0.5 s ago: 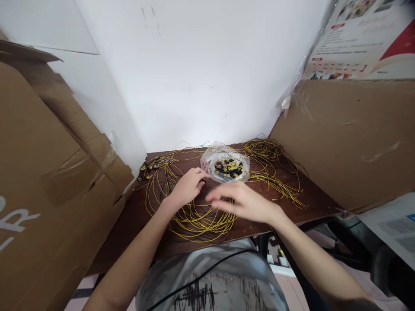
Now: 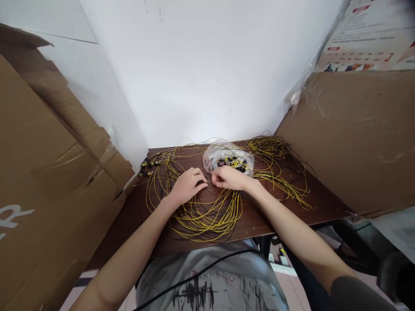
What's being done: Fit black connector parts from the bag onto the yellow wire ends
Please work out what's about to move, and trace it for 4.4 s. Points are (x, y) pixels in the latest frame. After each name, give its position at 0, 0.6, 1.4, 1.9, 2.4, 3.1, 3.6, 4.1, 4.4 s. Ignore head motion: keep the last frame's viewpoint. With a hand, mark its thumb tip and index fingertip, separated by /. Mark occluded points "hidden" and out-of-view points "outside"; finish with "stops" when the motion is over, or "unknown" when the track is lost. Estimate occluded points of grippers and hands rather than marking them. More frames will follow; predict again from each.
thin black wire: (210, 179) (227, 167) (210, 179) (231, 163) (219, 162) (215, 167) (243, 157) (266, 155) (265, 154)
left hand: (208, 184)/(208, 185) (206, 177)/(206, 181) (206, 178)/(207, 181) (205, 179)/(204, 182) (205, 180)/(205, 182) (206, 180)/(206, 183) (207, 181)/(207, 184) (206, 181)/(207, 184) (207, 176)/(208, 178)
right hand: (218, 183)/(216, 185) (252, 139)/(252, 144) (212, 181)/(213, 181) (263, 138)/(263, 142) (231, 153)/(229, 151) (220, 162)/(218, 164) (277, 134)/(276, 135) (313, 143)/(312, 143) (306, 141)/(306, 140)

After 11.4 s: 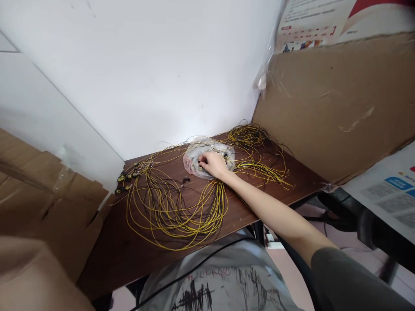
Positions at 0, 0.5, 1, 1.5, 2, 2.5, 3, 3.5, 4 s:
small black connector sleeve: hidden hidden hidden hidden (203, 166) (189, 171) (186, 174) stops
right hand: (201, 163)/(200, 162) (203, 165)/(199, 163) (205, 162)/(202, 161) (204, 167)/(200, 166) (205, 166)/(200, 166) (195, 170)/(190, 172) (190, 174)/(189, 173) (190, 175)/(196, 183) (191, 182)/(200, 189)

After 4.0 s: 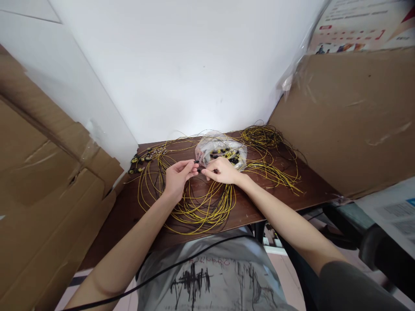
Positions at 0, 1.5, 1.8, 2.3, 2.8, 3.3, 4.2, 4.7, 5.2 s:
left hand: (196, 163)/(196, 162) (200, 164)/(199, 162) (201, 166)/(200, 163) (202, 168)/(202, 164) stops
right hand: (202, 172)/(209, 181) (203, 166)/(206, 175) (200, 171)/(205, 181) (201, 170)/(210, 181) (202, 170)/(209, 180) (204, 167)/(208, 169) (204, 168)/(208, 171) stops

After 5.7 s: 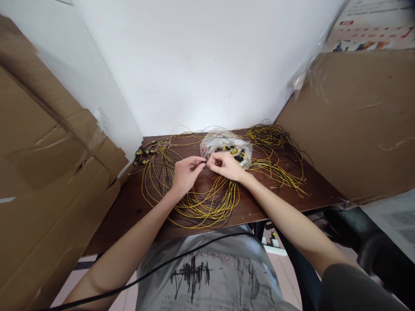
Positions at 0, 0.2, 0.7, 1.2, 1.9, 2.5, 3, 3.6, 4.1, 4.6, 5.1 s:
small black connector sleeve: (204, 162) (204, 161) (203, 161) (203, 159) (204, 161) (204, 160) (203, 159) (204, 160) (203, 159) (189, 148) (204, 160)
thin black wire: (208, 162) (208, 162) (207, 162) (206, 160) (207, 162) (206, 161) (207, 160) (206, 161) (206, 160) (205, 149) (207, 160)
left hand: (205, 165)/(207, 161) (206, 165)/(207, 161) (204, 165)/(205, 160) (203, 163)/(204, 159) (204, 164)/(204, 161) (204, 164)/(205, 160) (205, 163)/(204, 160) (205, 164)/(206, 161) (205, 162)/(204, 161) (194, 152)/(194, 149) (205, 163)/(206, 160)
right hand: (209, 165)/(211, 168) (209, 165)/(212, 169) (207, 164)/(208, 166) (209, 162)/(209, 164) (209, 163)/(211, 165) (208, 162)/(208, 164) (209, 160)/(209, 163) (209, 162)/(210, 165) (207, 160)/(207, 162) (213, 150)/(214, 145) (207, 159)/(207, 160)

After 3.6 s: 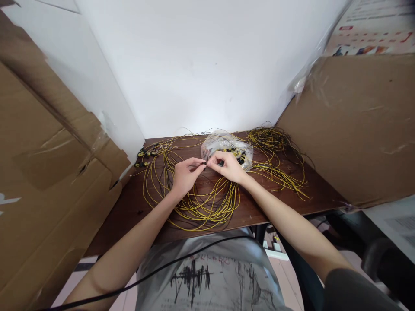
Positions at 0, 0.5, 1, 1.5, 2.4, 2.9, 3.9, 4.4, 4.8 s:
small black connector sleeve: (205, 162) (204, 161) (190, 150) (205, 162) (206, 163) (206, 163) (198, 159) (180, 150) (171, 147)
thin black wire: (207, 163) (207, 162) (206, 151) (208, 162) (212, 161) (218, 156) (219, 151) (209, 144) (211, 148)
left hand: (206, 166)/(207, 163) (206, 165)/(205, 163) (195, 154)/(195, 152) (206, 165)/(207, 162) (208, 166)/(209, 164) (208, 167)/(208, 163) (202, 161)/(201, 159) (186, 150)/(186, 150) (176, 147)/(175, 147)
right hand: (210, 164)/(210, 167) (208, 162)/(208, 164) (214, 153)/(215, 147) (208, 162)/(208, 162) (212, 158)/(214, 161) (233, 136)/(233, 144) (250, 130)/(250, 136) (241, 130)/(244, 130) (256, 129)/(259, 129)

